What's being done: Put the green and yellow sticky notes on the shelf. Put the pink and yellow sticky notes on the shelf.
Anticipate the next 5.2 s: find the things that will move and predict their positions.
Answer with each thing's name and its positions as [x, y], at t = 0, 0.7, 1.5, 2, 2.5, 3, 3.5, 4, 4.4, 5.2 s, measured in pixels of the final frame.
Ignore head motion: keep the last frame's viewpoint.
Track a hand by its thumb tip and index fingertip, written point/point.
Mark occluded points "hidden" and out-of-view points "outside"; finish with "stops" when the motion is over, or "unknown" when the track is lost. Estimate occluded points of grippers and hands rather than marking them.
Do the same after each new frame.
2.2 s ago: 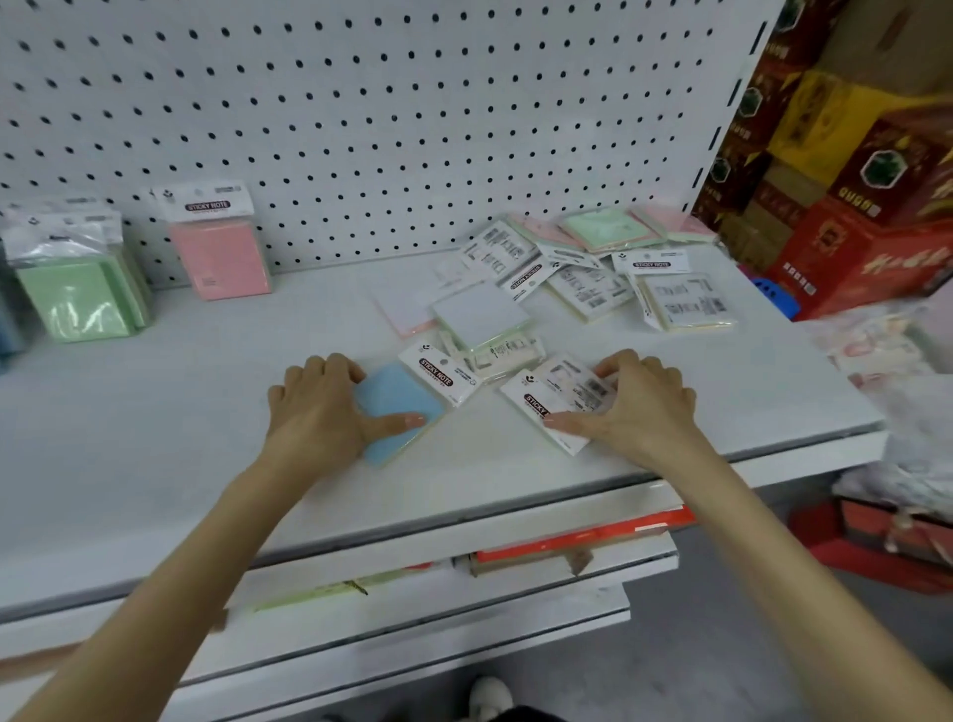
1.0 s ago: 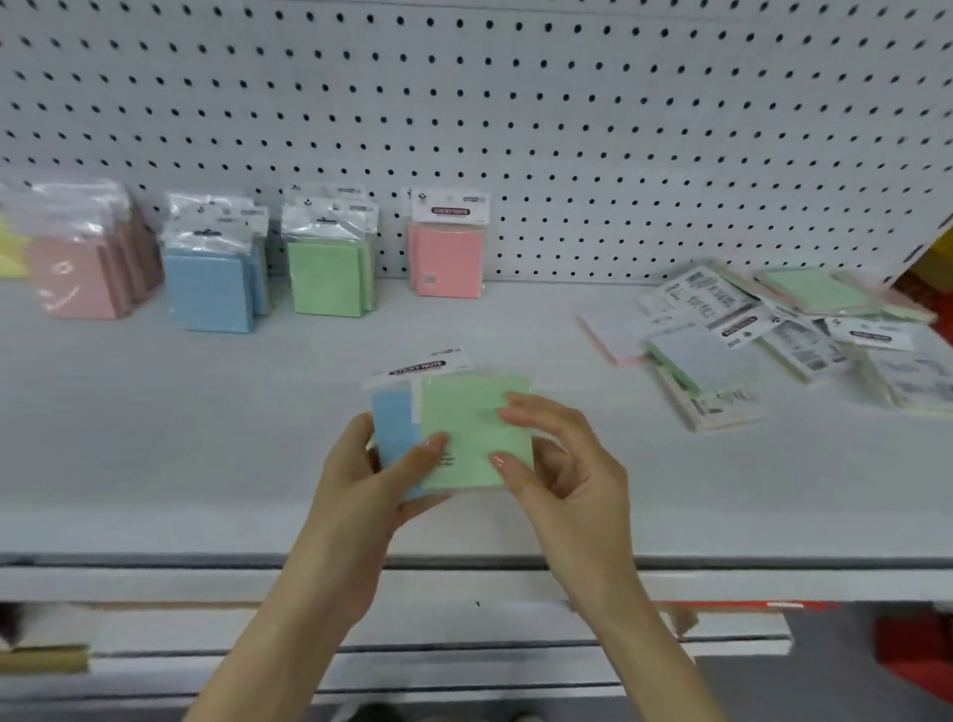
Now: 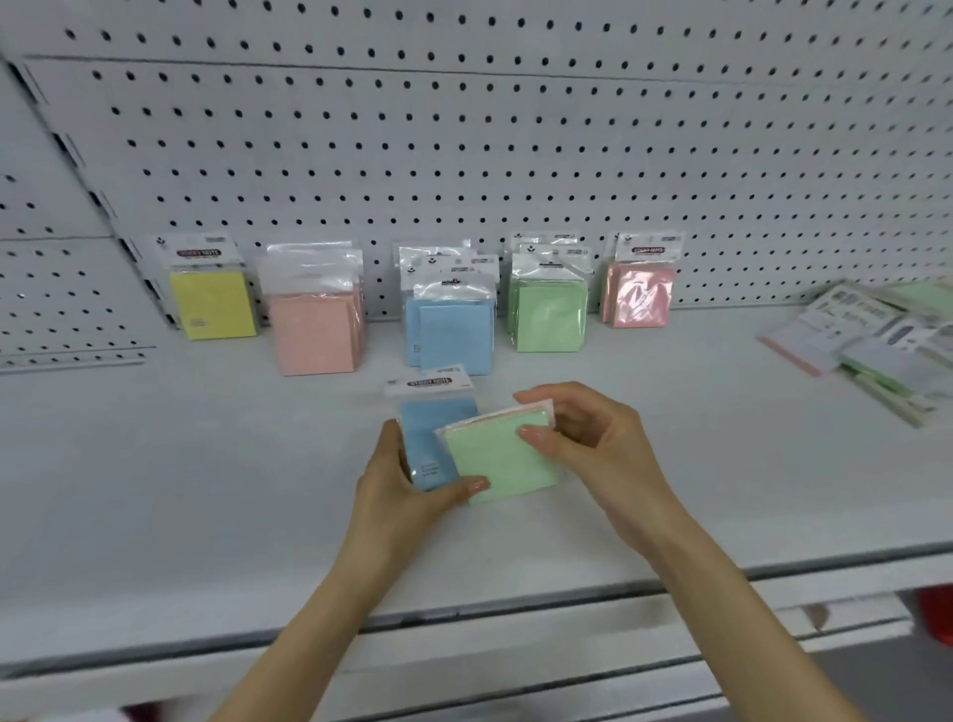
blue sticky note pack: [432, 427] [488, 419] [482, 415] [431, 368] [444, 340] [437, 335] [442, 327] stops
green sticky note pack: [500, 453] [561, 431] [560, 414] [560, 353] [570, 331] [559, 318] stops
green sticky note pack with white back: [896, 362] [896, 362] [896, 362] [896, 362] [896, 362] [896, 362] [896, 362] [896, 362] [896, 362] outside
left hand: [488, 488]/[435, 430] [533, 466]/[508, 414] [494, 423]/[484, 401] [436, 395]/[414, 347] [435, 353]/[412, 317] [440, 349]/[397, 304] [445, 335]/[396, 287] [756, 328]/[726, 269] outside/[915, 324] outside
right hand: [521, 433]/[520, 403] [601, 401]/[604, 359] [569, 391]/[564, 368] [568, 362]/[565, 324] [579, 334]/[581, 291] [563, 333]/[610, 269] [586, 323]/[620, 279] [859, 354]/[858, 322] outside outside

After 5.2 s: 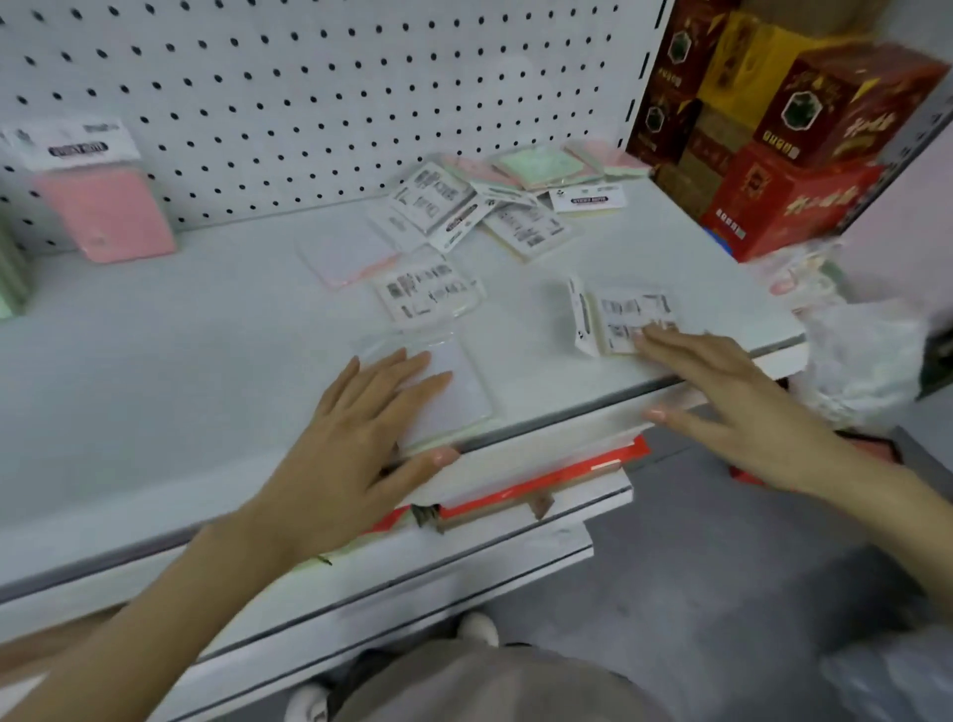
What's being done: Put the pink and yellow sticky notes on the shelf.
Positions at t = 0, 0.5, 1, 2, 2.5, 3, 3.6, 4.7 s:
green sticky note pack with white back: [432, 387] [442, 416] [453, 417] outside outside outside outside outside
yellow sticky note pack: [628, 320] [630, 358] [637, 371] [128, 360] outside outside outside outside
left hand: [449, 442]/[447, 373] [479, 457]/[458, 377] [485, 444]/[457, 378] outside outside outside outside outside
right hand: [650, 414]/[630, 340] [626, 407]/[624, 322] [628, 407]/[620, 345] [118, 347]/[123, 321] outside outside outside outside

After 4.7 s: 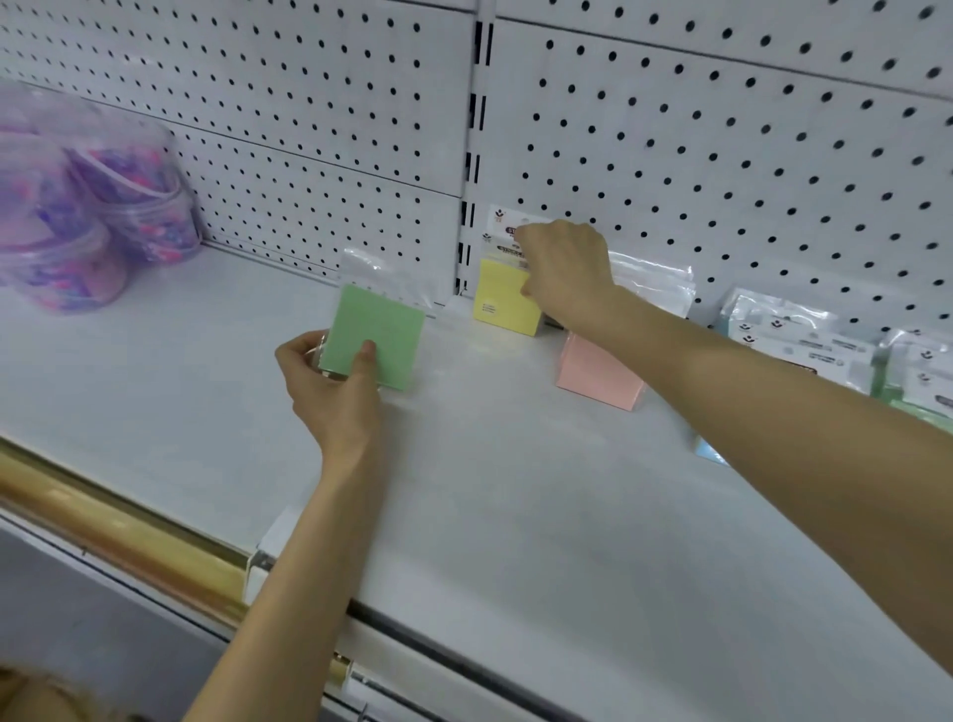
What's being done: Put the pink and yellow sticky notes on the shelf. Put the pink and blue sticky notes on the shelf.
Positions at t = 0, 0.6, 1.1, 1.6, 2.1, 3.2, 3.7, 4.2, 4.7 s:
green sticky note pack with white back: [375, 335] [395, 324] [697, 438] outside [922, 463] stops
left hand: [364, 342]/[326, 334] [385, 341]/[364, 343] [696, 445]/[651, 440] [767, 506]/[778, 481] [805, 502]/[774, 458] outside outside outside outside
right hand: [546, 273]/[533, 257] [551, 301]/[543, 237] [735, 441]/[753, 428] outside [943, 492]/outside outside outside outside outside

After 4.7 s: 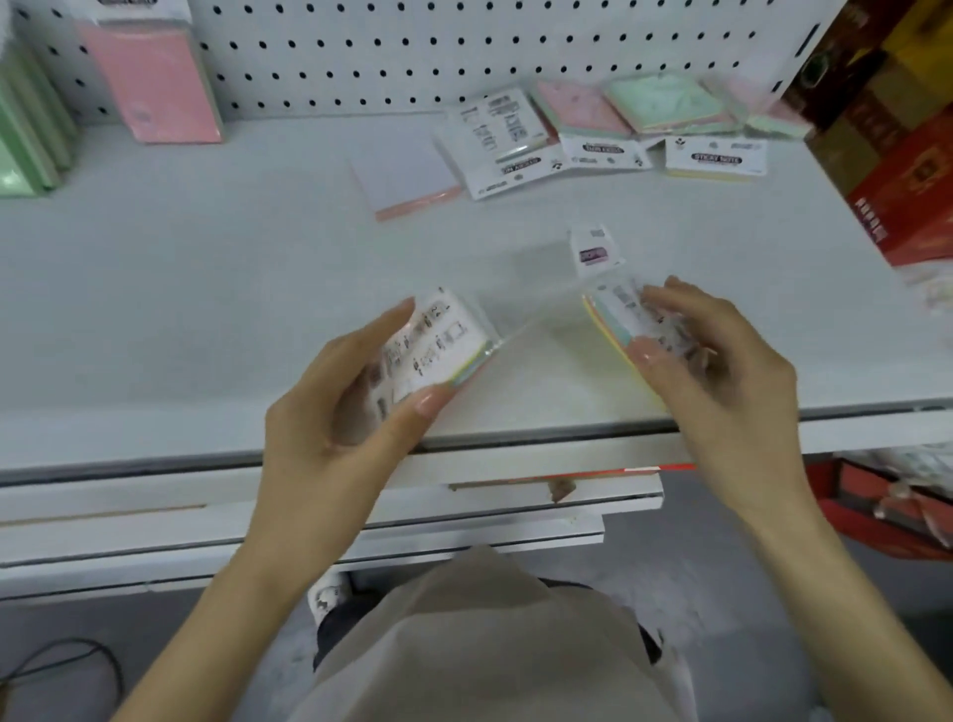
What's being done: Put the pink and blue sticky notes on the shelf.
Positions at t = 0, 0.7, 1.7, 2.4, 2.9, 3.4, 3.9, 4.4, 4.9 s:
pink sticky note pack: [429, 354] [225, 371] outside outside outside outside outside outside [81, 175]
yellow sticky note pack: [633, 316] [400, 348] outside outside outside outside outside outside outside
left hand: [431, 387]/[418, 305] [238, 364]/[293, 352] outside outside outside outside outside outside outside
right hand: [636, 341]/[633, 292] [461, 336]/[411, 323] outside outside outside outside outside outside [106, 168]/[148, 157]

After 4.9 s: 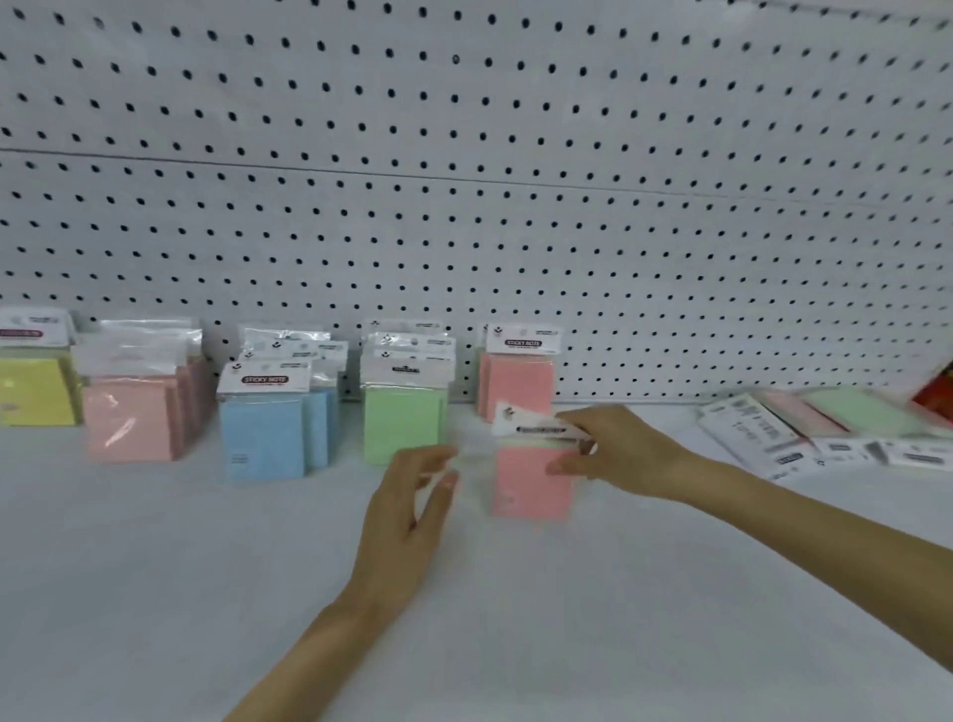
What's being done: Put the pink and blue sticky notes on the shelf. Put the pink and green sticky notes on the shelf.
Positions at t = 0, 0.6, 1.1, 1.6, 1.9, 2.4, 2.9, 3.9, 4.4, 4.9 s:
pink sticky note pack: [533, 473] [516, 393] stops
pale pink sticky note pack with white back: [692, 456] [692, 456] [692, 456] [724, 471] [748, 598] [776, 685] [794, 714] [831, 700] [723, 605] [503, 542]
blue sticky note pack: [753, 427] [753, 427] [753, 427] [752, 446] [824, 565] [904, 674] [923, 710] outside [876, 617] [620, 535]
left hand: [450, 475]/[460, 459] [439, 478]/[421, 435] [529, 489]/[507, 448] [763, 520]/[700, 459] [789, 683]/[724, 598] outside/[757, 655] outside/[774, 683] [850, 701]/[818, 649] [697, 594]/[698, 543] [455, 525]/[507, 502]
right hand: [545, 468]/[565, 457] [537, 399]/[543, 360] [636, 375]/[650, 329] [798, 486]/[773, 455] [934, 656]/[849, 585] outside/[876, 606] outside/[877, 655] outside/[908, 661] outside/[805, 579] [627, 525]/[589, 527]

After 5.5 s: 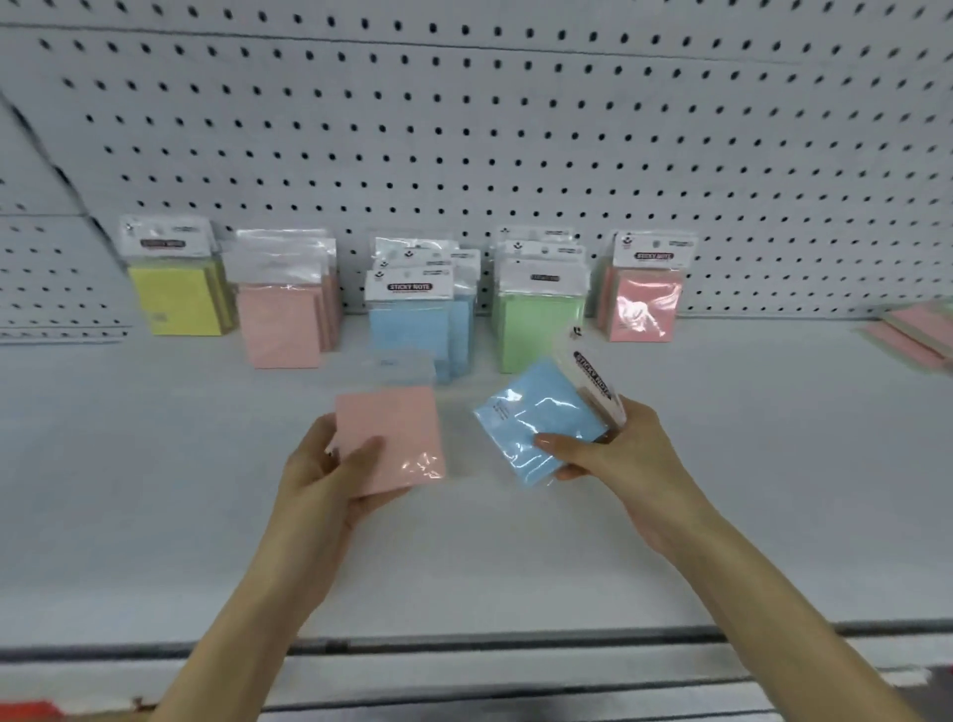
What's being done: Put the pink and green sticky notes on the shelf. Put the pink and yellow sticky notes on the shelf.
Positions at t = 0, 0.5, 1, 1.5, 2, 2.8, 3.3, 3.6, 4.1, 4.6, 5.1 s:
pale pink sticky note pack with white back: [389, 435] [218, 416] [267, 342] [276, 329] [245, 272] hidden hidden hidden hidden hidden hidden
blue sticky note pack: [545, 418] [422, 359] [426, 351] [429, 346] [440, 345] hidden hidden hidden hidden hidden hidden
pink sticky note pack: [926, 327] [926, 327] [926, 327] [926, 327] [926, 327] [926, 327] [934, 340] [941, 413] [945, 487] [935, 481] [933, 478]
left hand: [376, 444]/[383, 416] [227, 435]/[209, 407] [257, 359]/[233, 324] [253, 349]/[230, 308] [371, 291]/[355, 235] [889, 357]/[842, 315] outside/[921, 325] outside/[930, 408] outside/[934, 417] outside/[929, 430] outside
right hand: [537, 442]/[547, 404] [445, 357]/[460, 321] [449, 370]/[493, 296] [455, 376]/[499, 307] [551, 362]/[564, 326] outside outside outside outside outside outside

